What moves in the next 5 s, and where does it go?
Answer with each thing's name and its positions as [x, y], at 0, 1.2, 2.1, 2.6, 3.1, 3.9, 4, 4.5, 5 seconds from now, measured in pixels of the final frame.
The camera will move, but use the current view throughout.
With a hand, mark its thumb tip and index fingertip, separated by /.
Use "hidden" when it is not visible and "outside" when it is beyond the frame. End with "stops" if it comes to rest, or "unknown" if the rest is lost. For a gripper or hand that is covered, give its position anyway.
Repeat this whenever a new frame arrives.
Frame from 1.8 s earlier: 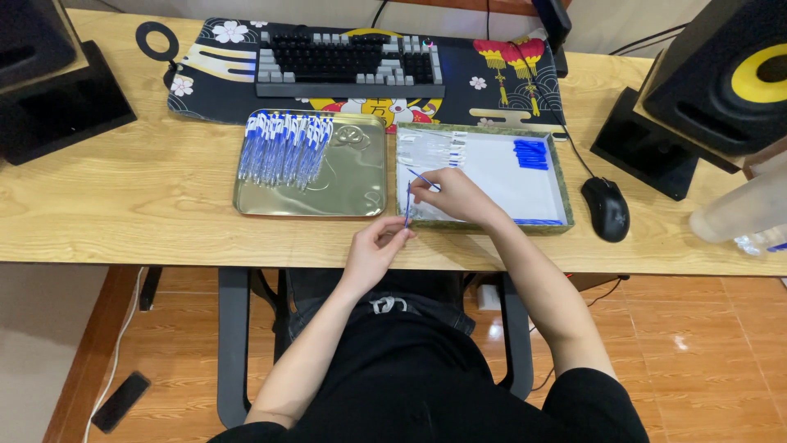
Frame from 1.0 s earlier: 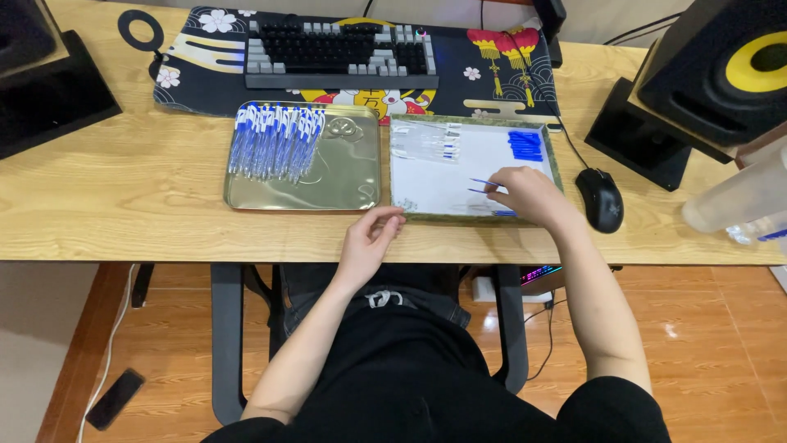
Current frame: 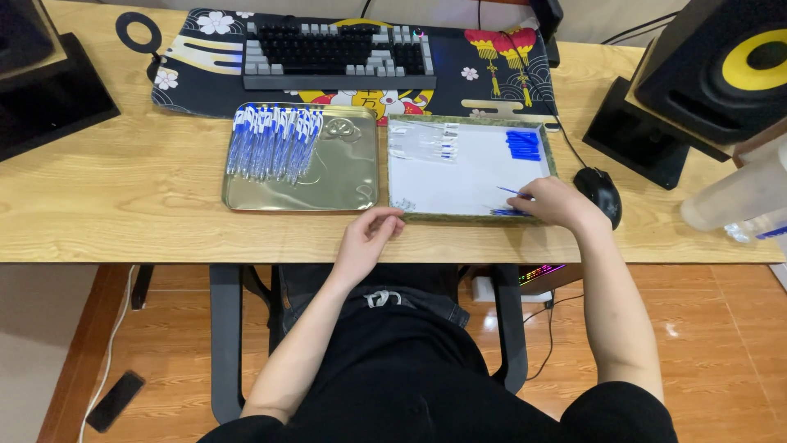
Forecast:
thin blue pen refill: [513, 192] [504, 193] [470, 205] [425, 207] [448, 224] [430, 232] [429, 232] [438, 223] [438, 217]
clear pen with white clip: hidden [305, 144] [429, 216] [402, 221] [393, 209] [384, 218] [383, 218] [391, 225] [387, 225]
left hand: [393, 220]/[402, 212] [305, 166]/[307, 164] [390, 234]/[390, 205] [393, 230]/[402, 223] [385, 219]/[389, 209] [381, 215]/[381, 204] [378, 216]/[378, 205] [392, 229]/[390, 214] [391, 226]/[389, 215]
right hand: [513, 205]/[516, 210] [495, 201]/[490, 195] [441, 210]/[433, 203] [409, 220]/[402, 202] [425, 213]/[408, 215] [406, 219]/[394, 215] [406, 220]/[395, 216] [417, 215]/[400, 217] [431, 208]/[413, 216]

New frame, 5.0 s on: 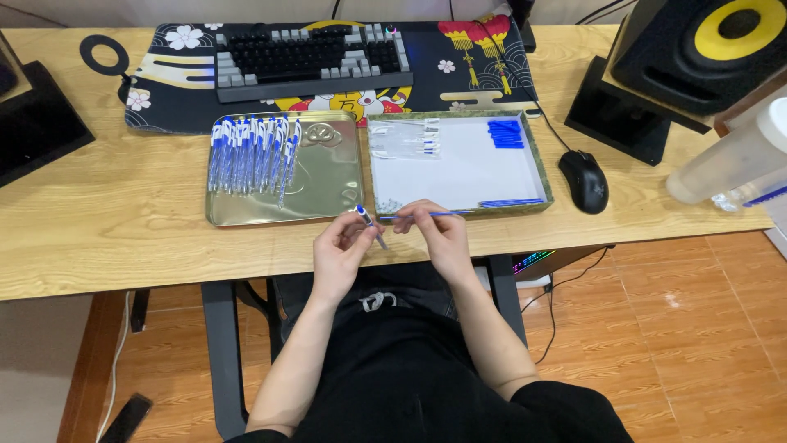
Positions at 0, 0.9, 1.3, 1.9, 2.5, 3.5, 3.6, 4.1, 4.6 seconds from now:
thin blue pen refill: [421, 215] [421, 210] [450, 201] [517, 138] [496, 130] [504, 125] [497, 117] [437, 224] [413, 253]
clear pen with white clip: [371, 228] [381, 232] [393, 229] [378, 220] [381, 220] [384, 223] [382, 223] [374, 238] [368, 227]
blue pen plunger: hidden [400, 215] [415, 210] [493, 128] [495, 124] hidden hidden hidden hidden
left hand: [376, 229]/[373, 218] [389, 232]/[381, 226] [396, 238]/[390, 226] [381, 229]/[382, 220] [383, 229]/[384, 217] [387, 234]/[385, 223] [385, 235]/[383, 223] [366, 228]/[365, 207] [359, 224]/[350, 204]
right hand: [413, 208]/[396, 217] [392, 221]/[395, 210] [415, 209]/[415, 201] [496, 130]/[489, 125] [511, 133]/[504, 130] [500, 126]/[497, 113] [491, 118]/[487, 111] [408, 218]/[395, 213] [390, 260]/[384, 257]

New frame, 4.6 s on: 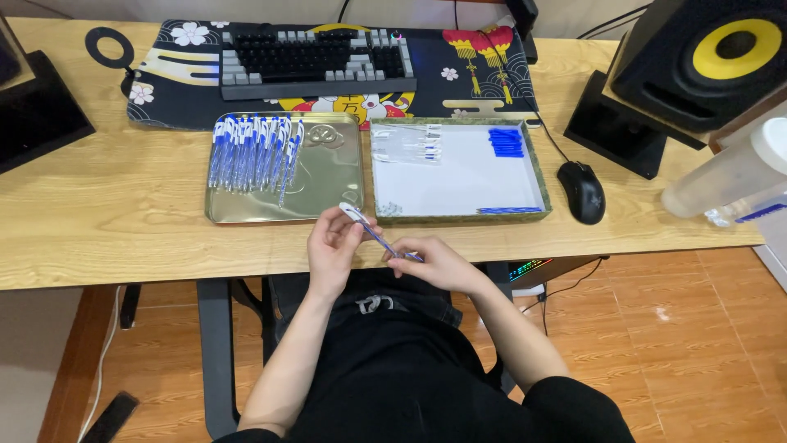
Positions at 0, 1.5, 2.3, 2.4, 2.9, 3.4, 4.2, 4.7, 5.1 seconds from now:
thin blue pen refill: [413, 257] [416, 167] [407, 144] [402, 144] [404, 130] [398, 155] [400, 192] [390, 198] [416, 178]
clear pen with white clip: [369, 229] [385, 162] [397, 130] [397, 129] hidden hidden hidden hidden hidden
thin blue pen refill: hidden [377, 204] [380, 196] [381, 196] [382, 196] [371, 198] [377, 193] [370, 203] [431, 185]
left hand: [360, 226]/[352, 206] [373, 225]/[374, 213] [375, 225]/[377, 213] [377, 226]/[379, 214] [379, 228]/[380, 217] [373, 222]/[373, 211] stops
right hand: [389, 264]/[383, 260] [378, 178]/[378, 168] [422, 142]/[419, 142] [424, 139]/[419, 142] [408, 135]/[405, 127] [376, 173]/[370, 174] [407, 203]/[414, 208] [377, 210]/[365, 207] [434, 185]/[427, 180]

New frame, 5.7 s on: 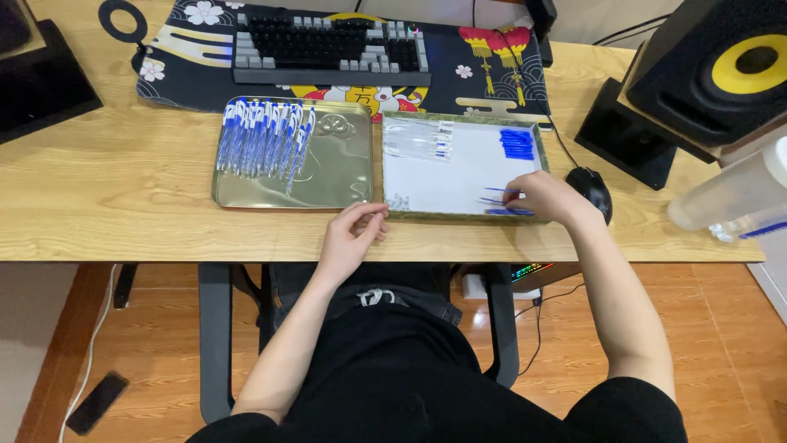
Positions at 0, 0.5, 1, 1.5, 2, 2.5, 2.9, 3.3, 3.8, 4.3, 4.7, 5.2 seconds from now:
thin blue pen refill: [499, 190] [511, 190] [520, 192] [520, 183] [484, 187] [455, 216] [483, 194] [477, 208] [455, 198] [430, 220] [414, 235] [415, 234]
thin blue pen refill: [498, 201] [506, 205] [508, 207] [513, 207] hidden hidden hidden hidden hidden hidden hidden hidden
clear pen with white clip: [300, 150] [300, 150] [300, 150] [300, 150] [295, 144] [311, 142] [439, 193] [443, 211] [401, 219] [387, 204] [373, 208] [374, 207]
left hand: [381, 218]/[389, 207] [382, 217]/[389, 206] [350, 184]/[354, 168] [312, 177]/[307, 167] [300, 169]/[296, 166] [304, 164]/[302, 169] [401, 232]/[399, 228] [399, 242]/[400, 234] [397, 229]/[401, 226] [378, 213]/[387, 207] [373, 213]/[372, 196] [375, 215]/[372, 199]
right hand: [508, 209]/[505, 205] [516, 211]/[516, 209] [515, 210]/[516, 205] [515, 192]/[511, 186] [469, 190]/[464, 193] [436, 214]/[427, 218] [468, 192]/[458, 182] [457, 195]/[450, 191] [445, 203]/[427, 189] [414, 213]/[401, 204] [393, 226]/[381, 219] [391, 225]/[380, 221]

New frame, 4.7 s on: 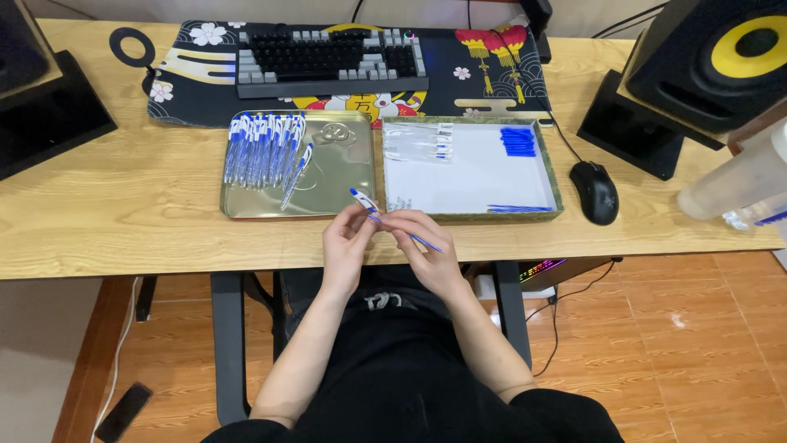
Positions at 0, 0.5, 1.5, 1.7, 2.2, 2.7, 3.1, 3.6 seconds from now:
thin blue pen refill: [414, 236] [415, 236] [432, 221] [429, 219] [446, 208] [453, 215] [483, 193] [520, 103]
clear pen with white clip: [371, 212] [373, 211] [386, 220] [386, 222] [393, 223] [394, 232] [401, 226] [373, 219]
blue pen plunger: hidden hidden hidden hidden hidden [414, 217] [432, 200] hidden
left hand: [375, 217]/[374, 201] [377, 219]/[373, 204] [395, 229]/[387, 214] [395, 231]/[388, 220] [400, 237]/[392, 227] [403, 235]/[396, 230] [403, 238]/[405, 226] [376, 219]/[383, 215]
right hand: [394, 228]/[381, 222] [392, 228]/[380, 224] [416, 215]/[398, 217] [418, 214]/[400, 221] [438, 201]/[418, 199] [416, 217]/[414, 211] [441, 191]/[436, 186] [503, 114]/[502, 115]

